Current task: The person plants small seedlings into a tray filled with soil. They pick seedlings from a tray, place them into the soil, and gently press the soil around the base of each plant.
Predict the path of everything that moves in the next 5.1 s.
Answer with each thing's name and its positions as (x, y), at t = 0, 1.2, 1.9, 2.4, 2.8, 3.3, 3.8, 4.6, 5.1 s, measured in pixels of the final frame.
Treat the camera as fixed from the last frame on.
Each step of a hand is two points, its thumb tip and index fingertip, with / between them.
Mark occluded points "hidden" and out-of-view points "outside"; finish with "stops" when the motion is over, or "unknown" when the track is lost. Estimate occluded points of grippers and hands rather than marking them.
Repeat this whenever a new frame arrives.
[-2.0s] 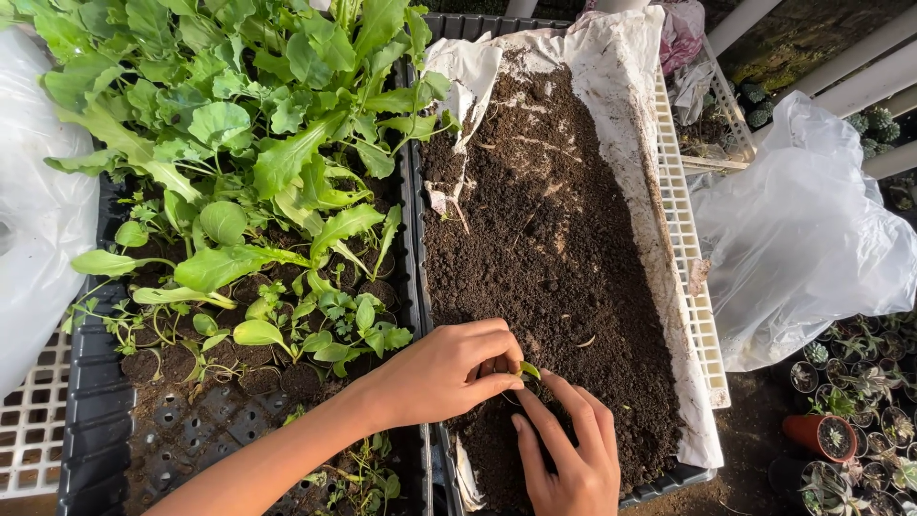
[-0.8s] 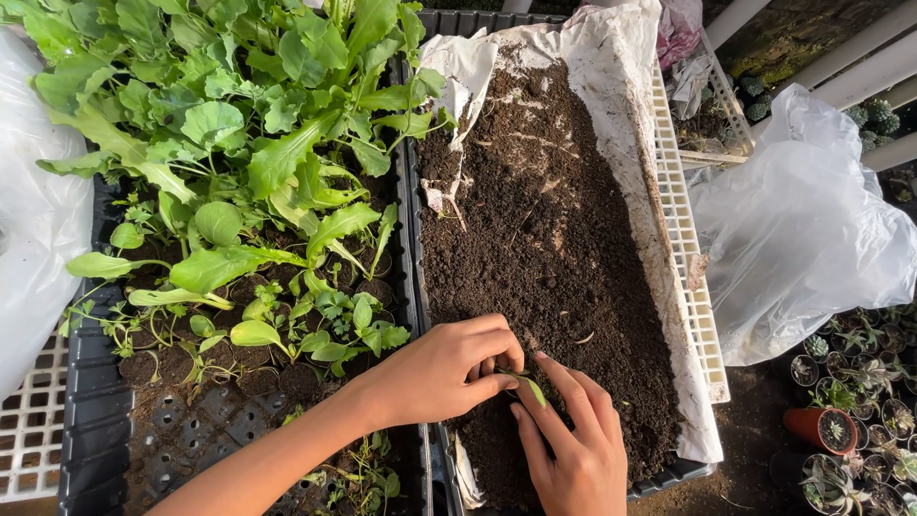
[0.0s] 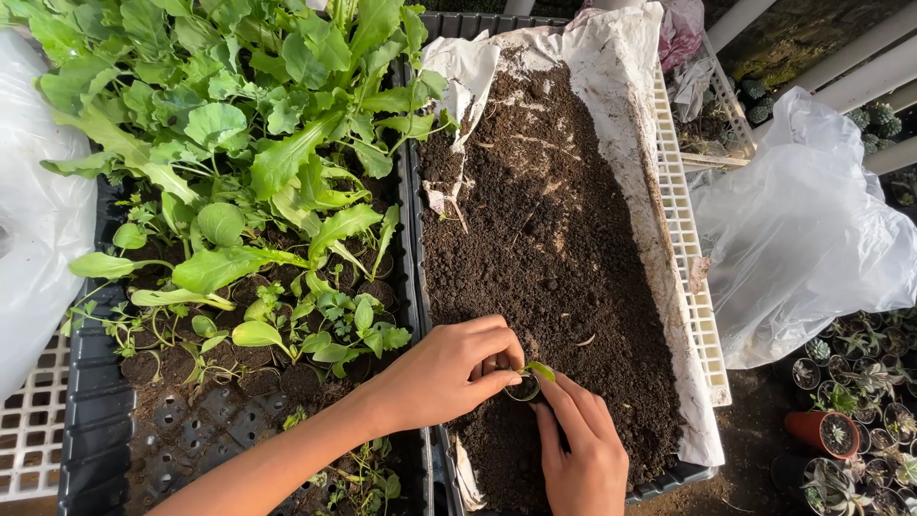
left hand: (520, 378)/(511, 377) (516, 373)/(511, 374) (517, 375)/(510, 376) (519, 374)/(511, 373) (516, 366)/(508, 369) (515, 367)/(509, 372) (515, 371)/(510, 371) (517, 372)/(512, 375) (514, 380)/(531, 359)
right hand: (541, 402)/(535, 372) (515, 424)/(517, 387) (514, 414)/(516, 381) (527, 408)/(539, 374) (512, 410)/(521, 374) (505, 413)/(509, 378) (508, 416)/(520, 377) (511, 414)/(515, 381) (512, 427)/(544, 365)

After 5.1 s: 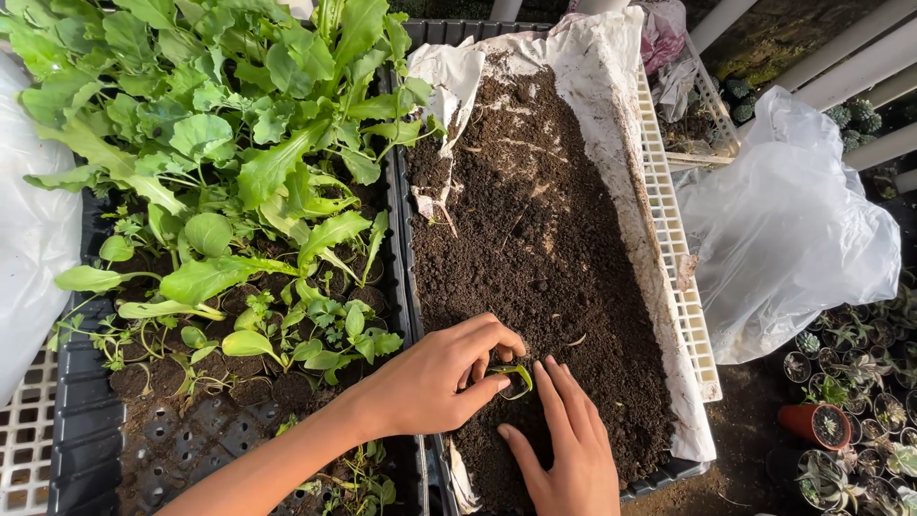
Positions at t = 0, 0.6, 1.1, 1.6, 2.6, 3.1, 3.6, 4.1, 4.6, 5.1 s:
small green seedling: (520, 373) (522, 377) (512, 384) (515, 377) (507, 358) (517, 360) (519, 367) stops
right hand: (505, 428)/(534, 366) (539, 408)/(539, 384) (527, 401)/(526, 378) (524, 401)/(525, 378) (512, 396)/(521, 366) (514, 400)/(527, 371) (500, 415)/(510, 378) (504, 413)/(499, 381) (504, 412)/(510, 379) (508, 412)/(507, 377)

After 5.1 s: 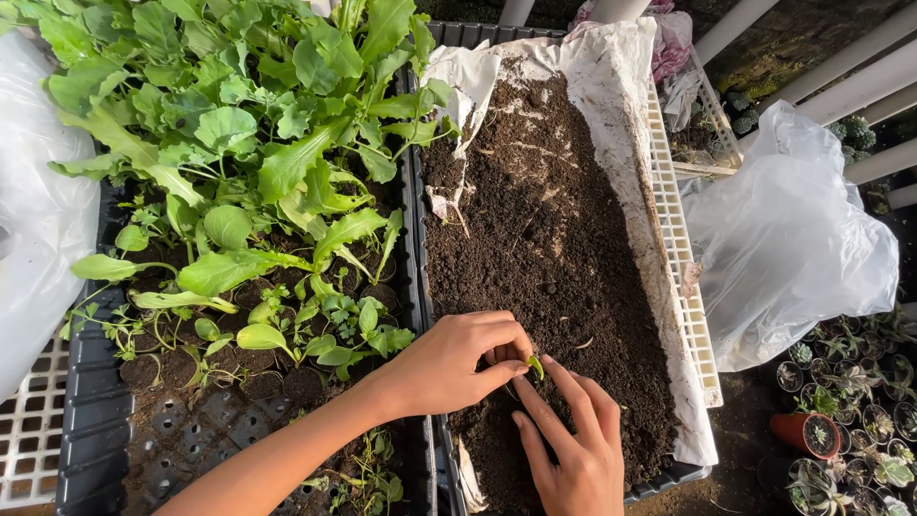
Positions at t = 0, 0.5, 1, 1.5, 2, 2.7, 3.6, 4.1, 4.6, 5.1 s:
right hand: (518, 412)/(519, 377) (522, 416)/(555, 349) (541, 413)/(536, 389) (538, 399)/(532, 368) (530, 414)/(546, 372) (509, 425)/(527, 370) (504, 431)/(516, 376) (553, 396)/(580, 354) (554, 411)/(549, 383) (529, 408)/(549, 363)

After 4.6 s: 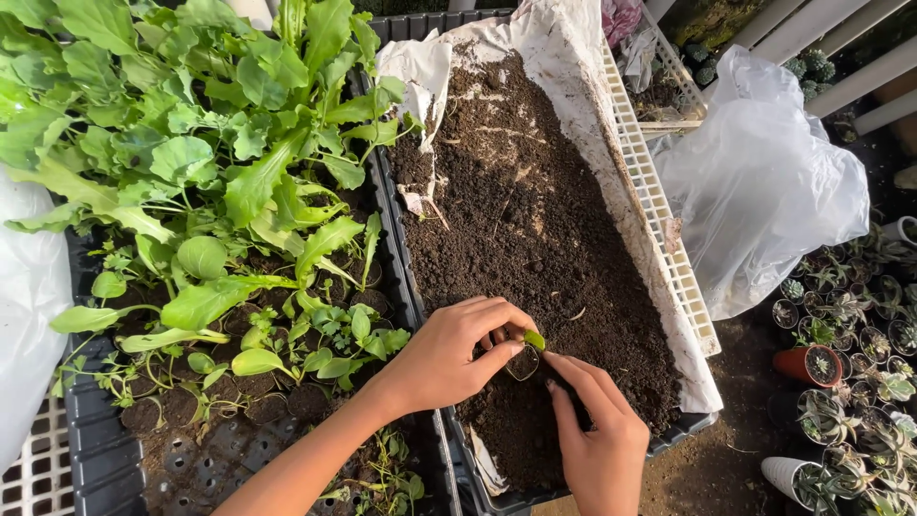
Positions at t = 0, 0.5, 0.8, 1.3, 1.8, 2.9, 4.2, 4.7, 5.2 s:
left hand: (520, 346)/(531, 339) (511, 344)/(528, 338) (503, 335)/(528, 326) (506, 334)/(527, 326) stops
right hand: (555, 384)/(545, 357) (529, 385)/(542, 338) (497, 416)/(529, 345) (509, 422)/(537, 348) (501, 418)/(523, 353) (505, 413)/(522, 354) (551, 364)/(538, 348) (549, 368)/(547, 332) (523, 362)/(532, 334)

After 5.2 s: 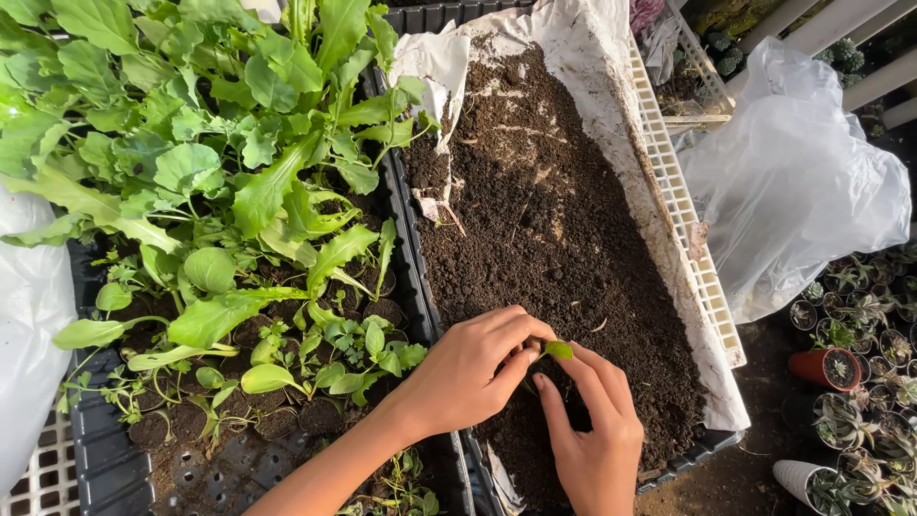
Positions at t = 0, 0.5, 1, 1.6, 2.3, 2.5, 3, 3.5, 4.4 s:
right hand: (544, 379)/(554, 350) (578, 384)/(591, 340) (535, 420)/(543, 361) (532, 417)/(551, 355) (546, 422)/(551, 368) (534, 414)/(540, 371) (527, 420)/(534, 377) (550, 406)/(566, 356) (552, 396)/(550, 370)

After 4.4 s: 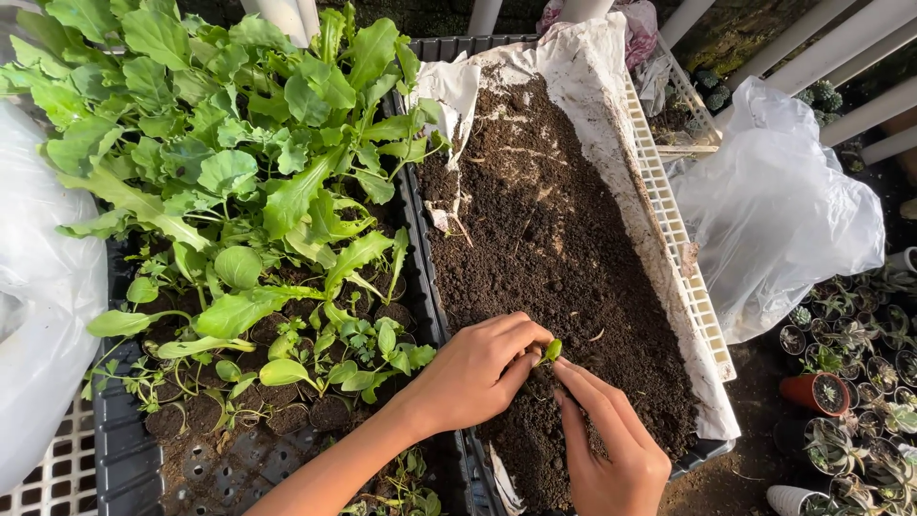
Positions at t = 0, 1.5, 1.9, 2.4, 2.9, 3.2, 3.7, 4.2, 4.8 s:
right hand: (555, 392)/(553, 367) (526, 413)/(531, 376) (533, 423)/(544, 380) (551, 426)/(565, 375) (533, 422)/(555, 368) (531, 419)/(546, 375) (523, 426)/(556, 368) (514, 434)/(550, 371) (519, 429)/(535, 381)

